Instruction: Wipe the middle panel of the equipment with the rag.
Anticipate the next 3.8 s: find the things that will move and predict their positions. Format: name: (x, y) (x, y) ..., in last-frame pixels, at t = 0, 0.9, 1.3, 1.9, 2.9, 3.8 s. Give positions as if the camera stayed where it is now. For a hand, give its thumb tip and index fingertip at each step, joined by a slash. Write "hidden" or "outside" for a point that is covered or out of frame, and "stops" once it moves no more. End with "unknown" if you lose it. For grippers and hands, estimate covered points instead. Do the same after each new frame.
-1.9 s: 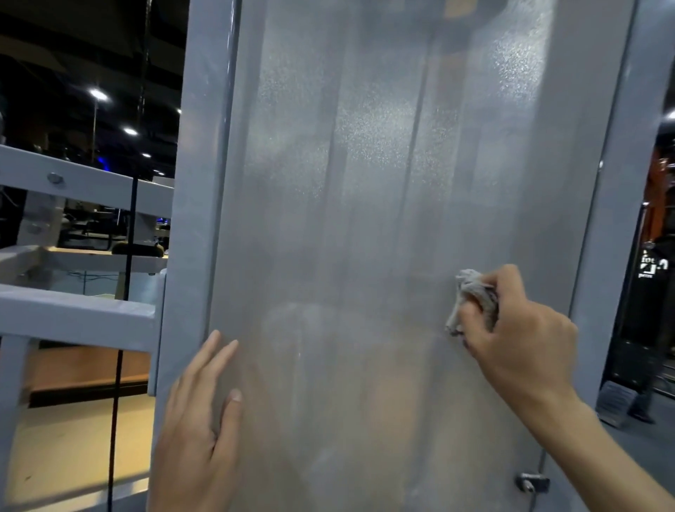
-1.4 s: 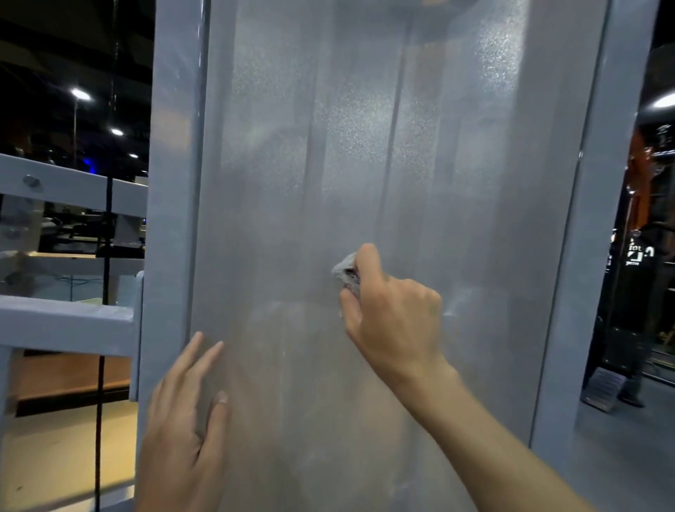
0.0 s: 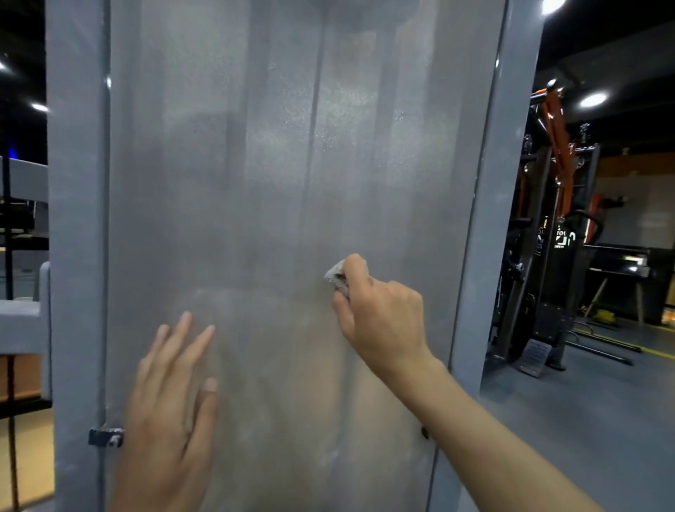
small gray rag: (337, 277) (390, 258) (181, 248) (154, 374) (81, 401) (80, 369)
left hand: (207, 380)/(210, 327) (217, 392)/(226, 341) (135, 398)/(137, 342) (117, 430)/(116, 372) (75, 448)/(72, 390) (48, 459)/(43, 397)
right hand: (345, 292)/(352, 276) (389, 255)/(396, 251) (183, 250)/(202, 251) (163, 379)/(162, 380) (122, 370)/(117, 368) (102, 364)/(119, 366)

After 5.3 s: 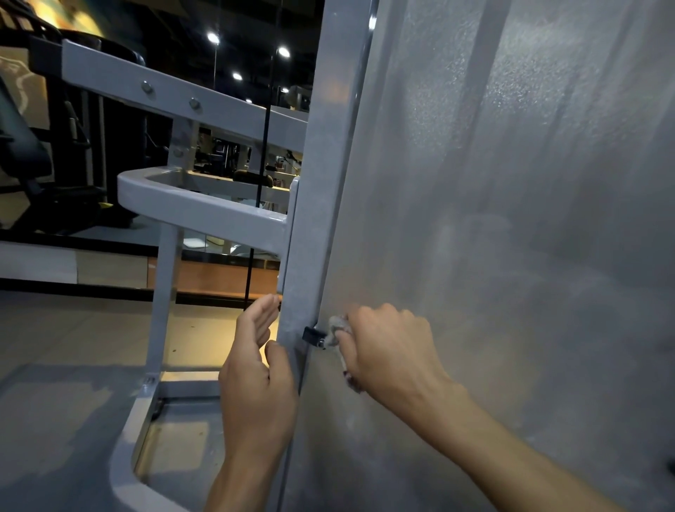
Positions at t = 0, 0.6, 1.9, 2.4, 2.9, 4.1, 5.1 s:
small gray rag: (339, 336) (337, 354) (400, 226) (403, 224) (463, 223) (450, 231) outside
left hand: (269, 342)/(273, 294) (301, 332)/(312, 312) (411, 217)/(400, 212) (400, 210)/(397, 210) (462, 231)/(466, 222) (444, 234)/(461, 232) outside
right hand: (335, 318)/(349, 326) (330, 333)/(339, 325) outside/(552, 380) outside/(618, 391) (606, 430)/(616, 366) (661, 443)/(670, 382) outside

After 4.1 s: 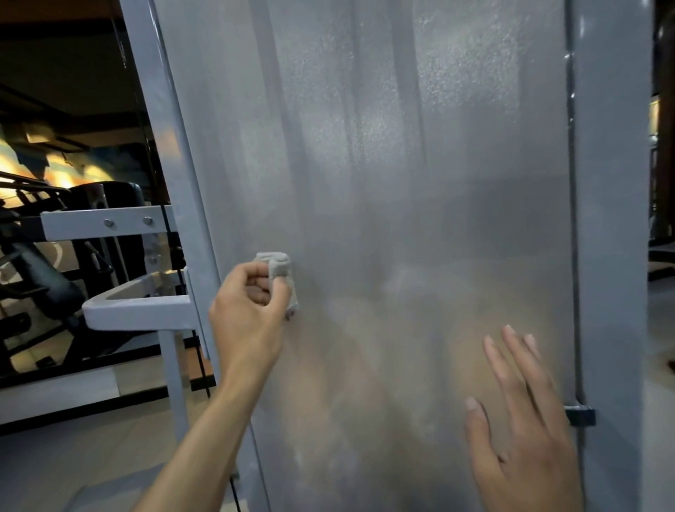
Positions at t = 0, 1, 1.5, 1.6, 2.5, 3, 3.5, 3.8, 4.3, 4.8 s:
small gray rag: (278, 274) (526, 276) (571, 296) (558, 231) (521, 246) (253, 212) (289, 252) (239, 186) (243, 202) (228, 301)
left hand: (282, 277)/(280, 274) (517, 296)/(519, 282) (562, 316)/(566, 304) (543, 256)/(549, 245) (506, 269)/(508, 260) (251, 211)/(245, 208) (287, 258)/(283, 252) (236, 177)/(230, 177) (247, 200)/(240, 198) (229, 304)/(226, 301)
right hand: (479, 399)/(485, 341) (527, 403)/(553, 335) (548, 405)/(591, 338) (562, 411)/(597, 340) (508, 408)/(525, 329) (460, 399)/(461, 339) (456, 397)/(460, 325) (466, 398)/(467, 332) (475, 410)/(473, 339) (459, 416)/(456, 350)

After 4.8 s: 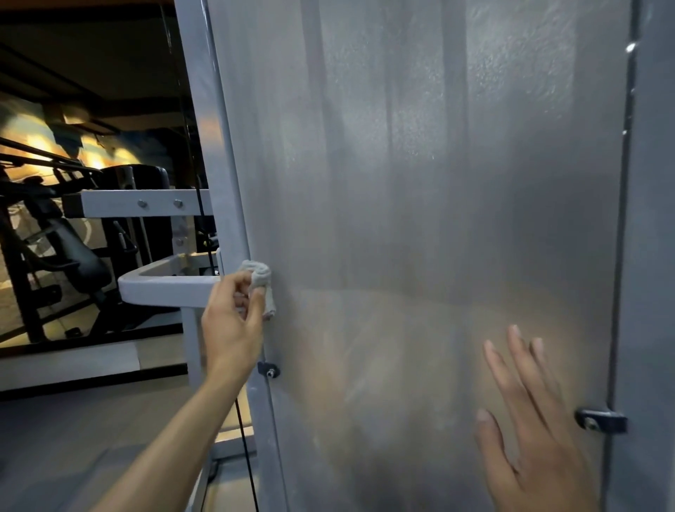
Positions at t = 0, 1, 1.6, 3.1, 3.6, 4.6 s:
small gray rag: (259, 283) (296, 294) (377, 308) (392, 287) (458, 306) (573, 361)
left hand: (260, 286)/(258, 283) (298, 296)/(296, 294) (375, 317)/(375, 311) (390, 293)/(390, 291) (458, 320)/(459, 316) (568, 379)/(570, 369)
right hand: (486, 410)/(485, 346) (501, 402)/(505, 344) (505, 403)/(508, 344) (540, 412)/(570, 339) (543, 412)/(575, 342) (597, 410)/(657, 350)

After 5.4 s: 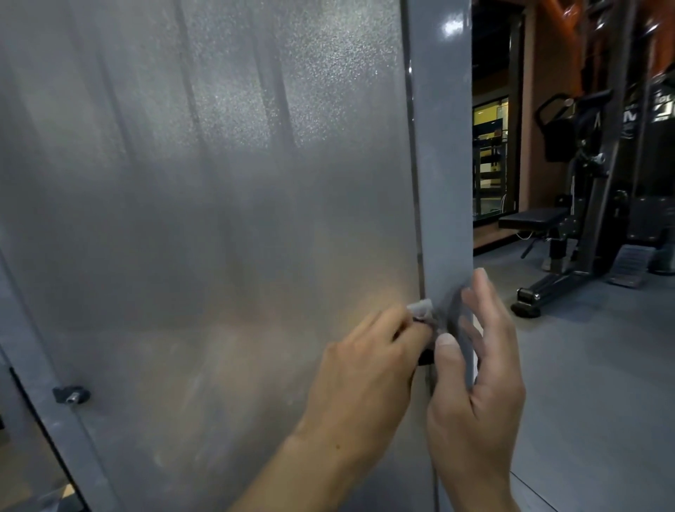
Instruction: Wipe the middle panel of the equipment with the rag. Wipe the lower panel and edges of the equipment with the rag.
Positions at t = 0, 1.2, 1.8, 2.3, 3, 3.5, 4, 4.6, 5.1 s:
small gray rag: (424, 312) (433, 325) (400, 350) (412, 394) (468, 366) (441, 367) (430, 389) (413, 391) (452, 379)
left hand: (426, 348)/(432, 335) (417, 373)/(424, 359) (380, 375)/(398, 365) (399, 373)/(401, 360) (357, 424)/(364, 408) (360, 431)/(367, 422) (346, 444)/(358, 427) (340, 462)/(347, 445) (320, 482)/(332, 457)
right hand: (451, 339)/(484, 275) (461, 343)/(479, 284) (496, 342)/(509, 284) (407, 361)/(402, 353) (447, 325)/(463, 348) (419, 339)/(433, 352) (419, 366)/(431, 380) (395, 374)/(410, 391) (437, 345)/(454, 365)

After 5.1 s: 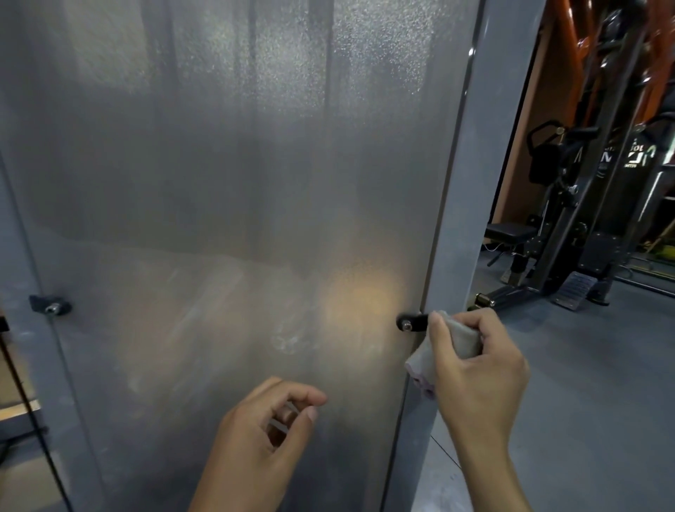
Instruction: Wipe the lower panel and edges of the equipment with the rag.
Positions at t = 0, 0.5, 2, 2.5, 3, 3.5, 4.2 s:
small gray rag: (443, 346) (420, 328) (406, 294) (413, 305) (335, 294) (212, 281) (156, 278)
left hand: (313, 417)/(323, 399) (312, 416)/(320, 398) (169, 388)/(190, 382) (148, 381)/(169, 376) (151, 382)/(162, 374) (136, 374)/(147, 363) (96, 360)/(99, 337)
right hand: (434, 315)/(447, 334) (393, 317)/(400, 315) (392, 281)/(409, 279) (411, 301)/(418, 286) (340, 290)/(342, 271) (212, 281)/(213, 263) (165, 278)/(162, 266)

